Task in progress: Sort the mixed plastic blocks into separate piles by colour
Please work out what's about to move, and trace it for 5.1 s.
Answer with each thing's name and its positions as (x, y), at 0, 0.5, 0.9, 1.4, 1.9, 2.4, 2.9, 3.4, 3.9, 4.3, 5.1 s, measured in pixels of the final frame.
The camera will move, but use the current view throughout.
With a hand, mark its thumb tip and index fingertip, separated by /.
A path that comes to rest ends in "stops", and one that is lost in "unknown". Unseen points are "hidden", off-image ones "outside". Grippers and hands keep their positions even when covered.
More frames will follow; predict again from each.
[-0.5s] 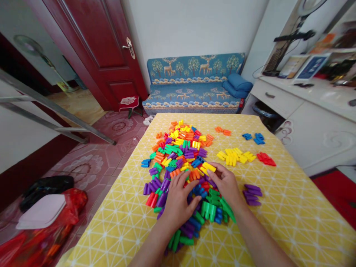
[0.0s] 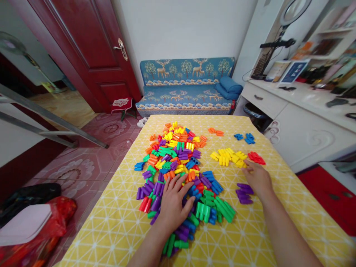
purple block: (205, 180) (205, 180) (201, 177) (194, 177) (192, 176) (210, 171) (259, 183) (255, 189) stops
orange block: hidden hidden hidden hidden hidden (185, 166) (185, 166) (185, 166) (184, 163) (201, 167) (215, 138)
left hand: (192, 197)/(195, 183) (192, 197)/(194, 182) (195, 189)/(193, 172) (188, 180)/(189, 168) (186, 176)/(189, 172) (187, 178)/(189, 176) (187, 178)/(189, 177) (185, 176)/(189, 174) (182, 175)/(185, 168) stops
right hand: (245, 167)/(245, 161) (214, 178)/(210, 170) (206, 178)/(200, 169) (194, 179)/(190, 169) (192, 180)/(189, 169) (210, 171)/(210, 164) (252, 178)/(254, 176) (231, 177)/(231, 172) (188, 180)/(182, 169) (204, 169)/(204, 167) (214, 141)/(215, 142)

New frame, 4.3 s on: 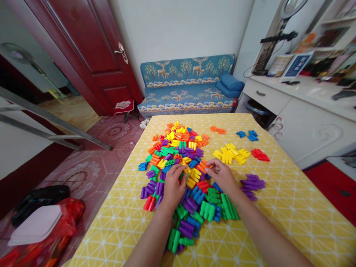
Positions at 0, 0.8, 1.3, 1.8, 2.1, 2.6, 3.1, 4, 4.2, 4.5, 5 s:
orange block: (203, 165) (217, 136) stops
purple block: (199, 153) (199, 153) (197, 152) (197, 158) (213, 165) (256, 174) stops
yellow block: hidden hidden hidden hidden (196, 173) (196, 173) (196, 173) (196, 170) (196, 170) (196, 170) (209, 158)
left hand: (185, 174)/(188, 168) (185, 175)/(189, 169) (186, 175)/(189, 169) (188, 175)/(189, 168) (189, 176)/(190, 169) (188, 176)/(189, 169) (188, 177)/(190, 170) (187, 186)/(193, 175) (187, 183)/(192, 174) (189, 185)/(193, 176) (189, 183)/(191, 179)
right hand: (207, 167)/(207, 165) (216, 139)/(217, 141) (196, 155)/(193, 149) (196, 161)/(194, 156) (213, 169)/(211, 161) (254, 174)/(254, 168) (216, 177)/(213, 173) (198, 175)/(194, 166) (197, 175)/(194, 168) (198, 173)/(197, 169) (212, 161)/(211, 157)

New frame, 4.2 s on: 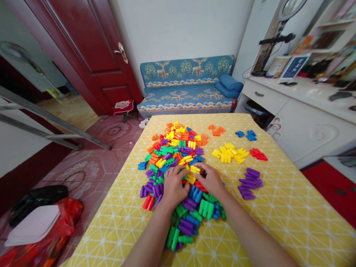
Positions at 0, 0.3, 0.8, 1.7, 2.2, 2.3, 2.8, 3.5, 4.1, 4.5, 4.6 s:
yellow block: (195, 169) (196, 169) (208, 158) (220, 149) stops
yellow block: (191, 179) (191, 179) (193, 179) (190, 172) (192, 171) (192, 172) (228, 146) stops
yellow block: hidden hidden hidden (188, 159) (188, 159) (188, 159) (188, 159) (184, 168) (187, 166) stops
left hand: (186, 182)/(191, 173) (188, 184)/(192, 175) (188, 182)/(191, 178) (187, 175)/(188, 171) (187, 175)/(188, 171) (187, 175)/(188, 171) (186, 175)/(188, 171) (180, 177)/(183, 165) (188, 176)/(184, 160) stops
right hand: (196, 175)/(193, 167) (198, 172)/(197, 168) (211, 160)/(211, 156) (216, 151)/(215, 148) (191, 174)/(189, 171) (195, 172)/(192, 169) (229, 148)/(230, 145) (185, 173)/(181, 163) (189, 166)/(188, 170) (188, 172)/(186, 167) (189, 172)/(187, 168)

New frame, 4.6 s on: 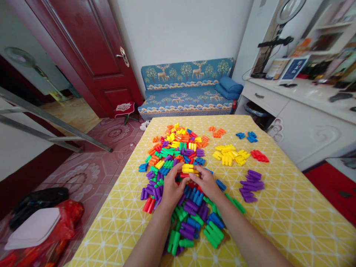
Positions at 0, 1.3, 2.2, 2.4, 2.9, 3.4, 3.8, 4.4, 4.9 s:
yellow block: (189, 168) (239, 148) (235, 151) (235, 151) (235, 151) (235, 151) (235, 151) (235, 151) hidden
yellow block: hidden (185, 169) (199, 165) (219, 150) (213, 151) stops
orange block: hidden hidden hidden hidden (180, 159) (178, 161) (184, 164) (203, 163) (199, 165)
left hand: (188, 177)/(184, 165) (182, 174)/(179, 167) (184, 176)/(186, 169) (182, 174)/(184, 170) (177, 172)/(180, 167) (172, 175)/(174, 165) (171, 171)/(175, 166) (157, 164)/(162, 160) (184, 170)/(185, 165)
right hand: (189, 174)/(188, 170) (237, 149)/(238, 143) (200, 166)/(199, 160) (217, 151)/(218, 146) (215, 150)/(214, 146) (183, 168)/(175, 157) (183, 169)/(183, 162) (204, 165)/(203, 159) (200, 166)/(198, 166)

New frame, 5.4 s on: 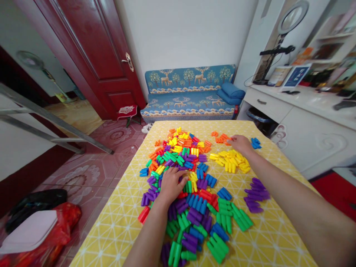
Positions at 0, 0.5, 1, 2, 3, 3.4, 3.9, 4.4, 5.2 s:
green block: hidden hidden hidden hidden hidden (188, 172) (188, 172) (191, 180) (192, 186)
left hand: (188, 178)/(189, 173) (187, 177)/(189, 172) (173, 170)/(176, 163) (190, 173)/(193, 163) (183, 169)/(187, 164) (188, 177)/(190, 166) (188, 176)/(189, 167) (191, 182)/(194, 175) (189, 180)/(191, 174)
right hand: (227, 142)/(230, 142) (225, 144)/(225, 138) (226, 206)/(220, 197) (201, 191)/(198, 180) (207, 183)/(204, 180) (204, 184)/(203, 179) (204, 184)/(202, 179) (200, 191)/(198, 175) (196, 194)/(193, 183)

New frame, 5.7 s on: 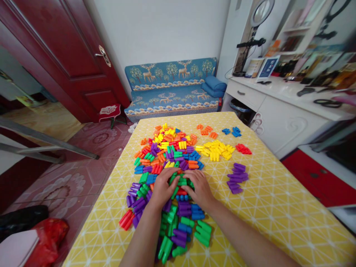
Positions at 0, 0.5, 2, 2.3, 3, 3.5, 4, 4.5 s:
green block: (182, 180) (229, 161) (261, 165) (260, 169) (260, 169) (260, 169) (260, 169) hidden
green block: hidden hidden (172, 170) (172, 169) (168, 169) (174, 173) (203, 167) (251, 164)
left hand: (178, 177)/(181, 171) (177, 176)/(179, 170) (172, 174)/(174, 165) (172, 173)/(172, 165) (165, 170)/(162, 167) (173, 175)/(170, 171) (173, 176)/(176, 176) (171, 175)/(175, 175)
right hand: (182, 186)/(182, 178) (229, 161)/(228, 162) (257, 163)/(263, 168) (260, 160)/(265, 156) (181, 179)/(180, 176) (178, 181)/(172, 167) (201, 173)/(203, 160) (250, 167)/(251, 161)

